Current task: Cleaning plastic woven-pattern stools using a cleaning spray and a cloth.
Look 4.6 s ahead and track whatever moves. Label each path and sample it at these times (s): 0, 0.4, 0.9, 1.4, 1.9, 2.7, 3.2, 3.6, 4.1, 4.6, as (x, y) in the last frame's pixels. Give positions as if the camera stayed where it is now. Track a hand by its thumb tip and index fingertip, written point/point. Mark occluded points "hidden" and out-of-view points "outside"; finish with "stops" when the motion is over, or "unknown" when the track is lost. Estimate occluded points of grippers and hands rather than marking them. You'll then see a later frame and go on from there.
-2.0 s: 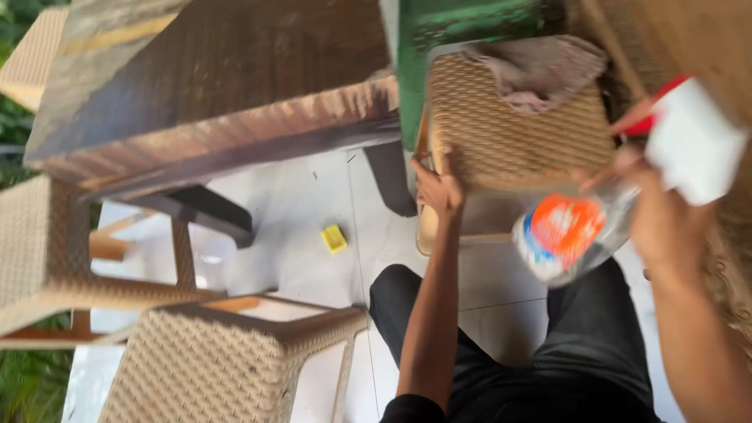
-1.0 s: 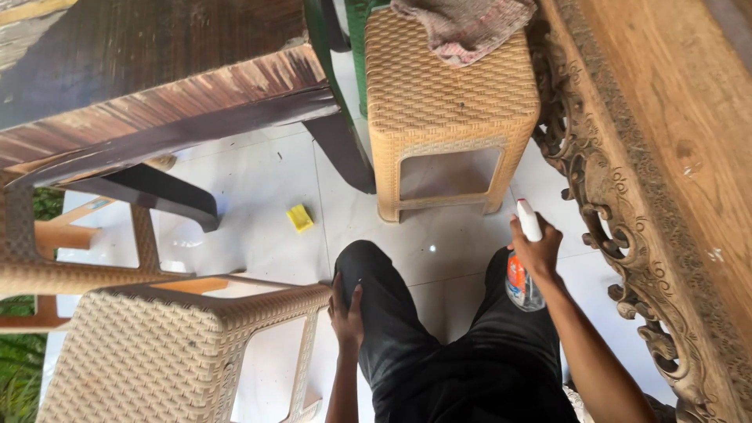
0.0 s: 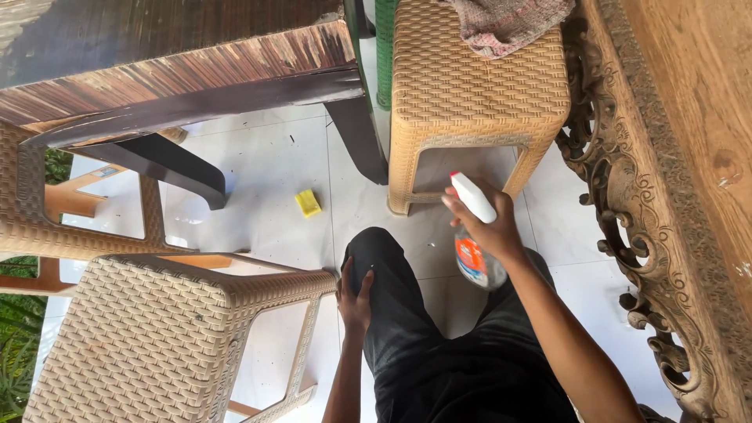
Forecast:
tan woven plastic stool: (478, 88) (478, 88) (478, 88) (478, 88) (478, 88) (474, 106) (479, 177) (389, 196) (392, 222) (382, 240)
spray bottle with orange label: (475, 241) (434, 253) (449, 257) (509, 256) (549, 221) (589, 225) stops
pinkish-gray cloth: (508, 22) (508, 22) (508, 22) (508, 22) (508, 22) (478, 27) (473, 97) (351, 129) (355, 155) (327, 185)
left hand: (371, 274)/(350, 259) (374, 276)/(350, 263) (373, 279)/(349, 266) (373, 278)/(350, 265) (382, 260)/(354, 254) (442, 184)/(405, 163) (483, 266)/(442, 249) (430, 281)/(396, 276) (440, 311)/(404, 289) (451, 323)/(414, 305)
right hand: (452, 197)/(456, 177) (411, 208)/(415, 201) (431, 228)/(436, 226) (528, 223)/(546, 230) (540, 219)/(564, 212) (553, 252)/(600, 258) (555, 153)/(582, 132) (431, 181)/(453, 93) (436, 225)/(458, 140) (421, 222)/(430, 150)

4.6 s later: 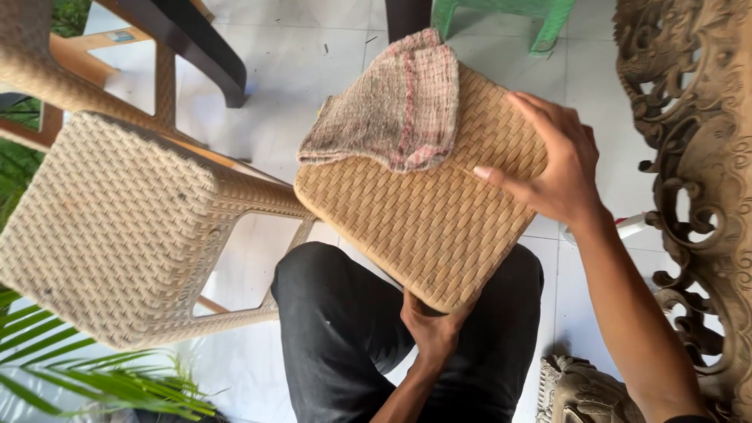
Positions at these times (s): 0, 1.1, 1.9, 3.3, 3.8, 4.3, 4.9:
tan woven plastic stool: (425, 188) (432, 195) (439, 180) (432, 173) stops
pinkish-gray cloth: (390, 108) (429, 142) (488, 244) (523, 138) (520, 188) (505, 202) (462, 276)
left hand: (470, 294)/(434, 268) (409, 194)/(379, 169) (456, 197)/(415, 140) (465, 185)/(417, 130) (470, 183)/(416, 129) (460, 184)/(413, 127) (458, 184)/(409, 127)
right hand: (477, 177)/(511, 101) (412, 195)/(416, 173) (506, 254)/(513, 250) (517, 161)/(501, 168) (507, 195)/(503, 186) (478, 208)/(497, 197) (456, 273)/(445, 264)

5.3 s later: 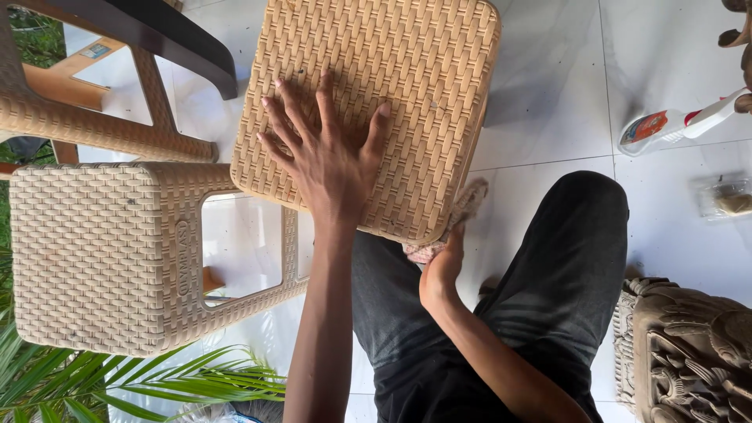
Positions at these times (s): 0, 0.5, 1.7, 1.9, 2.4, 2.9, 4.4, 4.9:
tan woven plastic stool: (369, 112) (369, 112) (371, 98) (363, 97) (355, 126) (343, 80) stops
spray bottle with orange label: (667, 127) (667, 127) (667, 127) (667, 127) (667, 127) (667, 127) (614, 125) (443, 229)
pinkish-gray cloth: (452, 220) (399, 194) (415, 121) (411, 156) (456, 169) (502, 35) (319, 36) (319, 36)
left hand: (387, 115)/(320, 73) (353, 118)/(322, 79) (258, 112)/(248, 115) (283, 104)/(236, 95) (302, 193)/(251, 171) (376, 220)/(337, 192) (369, 97)/(332, 47) (296, 83)/(286, 79)
right hand: (457, 228)/(443, 215) (430, 200)/(436, 159) (360, 207)/(344, 159) (387, 243)/(381, 162) (446, 230)/(441, 166) (488, 34)/(488, 17) (638, 78)/(663, 55) (417, 232)/(409, 216)

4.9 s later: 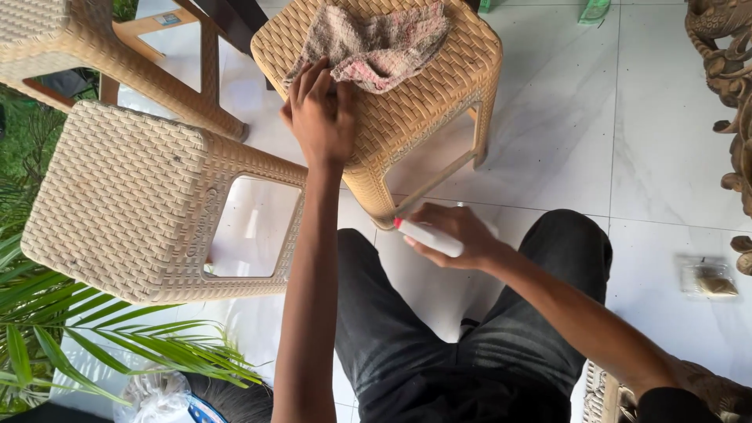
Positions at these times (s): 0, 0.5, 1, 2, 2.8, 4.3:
spray bottle with orange label: (437, 239) (488, 166) (482, 200) (488, 223) (422, 246) (403, 243)
right hand: (413, 236)/(410, 220) (478, 119)/(481, 113) (499, 158)/(499, 155) (483, 162)/(489, 163) (395, 225)/(402, 220) (392, 234)/(400, 227)

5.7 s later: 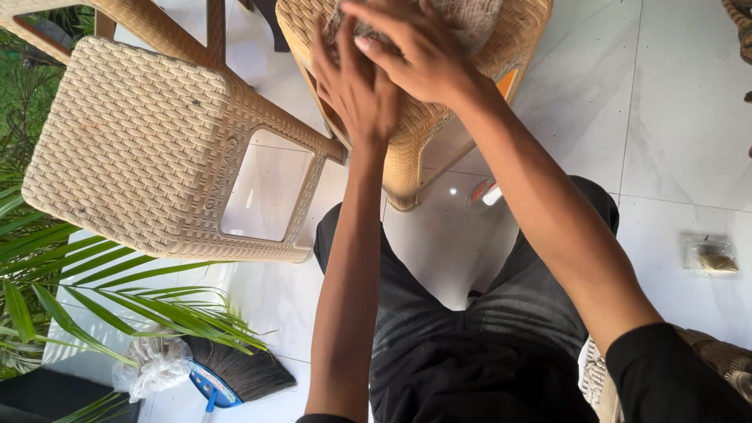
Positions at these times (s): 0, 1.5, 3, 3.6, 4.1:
pinkish-gray cloth: (441, 26) (402, 190) (494, 106) (552, 37) (552, 63)
left hand: (388, 66)/(376, 39) (360, 48)/(352, 31) (379, 45)/(355, 34) (397, 50)/(360, 19) (398, 54)/(366, 24)
right hand: (372, 27)/outside (431, 179)/(417, 165) (442, 137)/(475, 91) (497, 71)/(534, 36) (575, 40)/(577, 20)

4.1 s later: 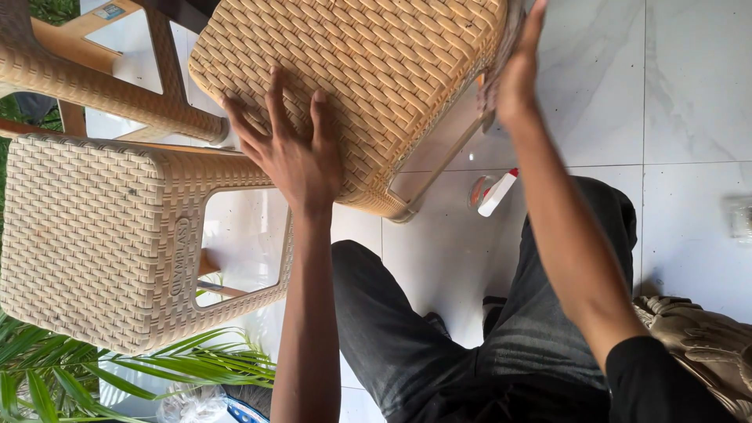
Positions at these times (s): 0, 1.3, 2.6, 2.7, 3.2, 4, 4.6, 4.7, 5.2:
tan woven plastic stool: (353, 85) (353, 85) (353, 85) (353, 85) (353, 85) (353, 85) (353, 85) (361, 91) (386, 82)
pinkish-gray cloth: (503, 53) (489, 120) (473, 136) (474, 137) (407, 209) (401, 209) (406, 193) (397, 166) (433, 63)
left hand: (315, 96)/(273, 70) (314, 99)/(275, 74) (323, 99)/(279, 73) (323, 96)/(281, 69) (320, 94)/(277, 69) (312, 89)/(269, 68) (310, 87)/(264, 66) (308, 88)/(260, 68) (345, 116)/(302, 142)
right hand: (517, 31)/(521, 1) (510, 68)/(490, 67) (450, 136)/(482, 127) (451, 134)/(485, 123) (416, 190)/(404, 191) (423, 181)/(400, 182) (433, 184)/(411, 170) (412, 186)/(386, 175) (404, 109)/(418, 98)

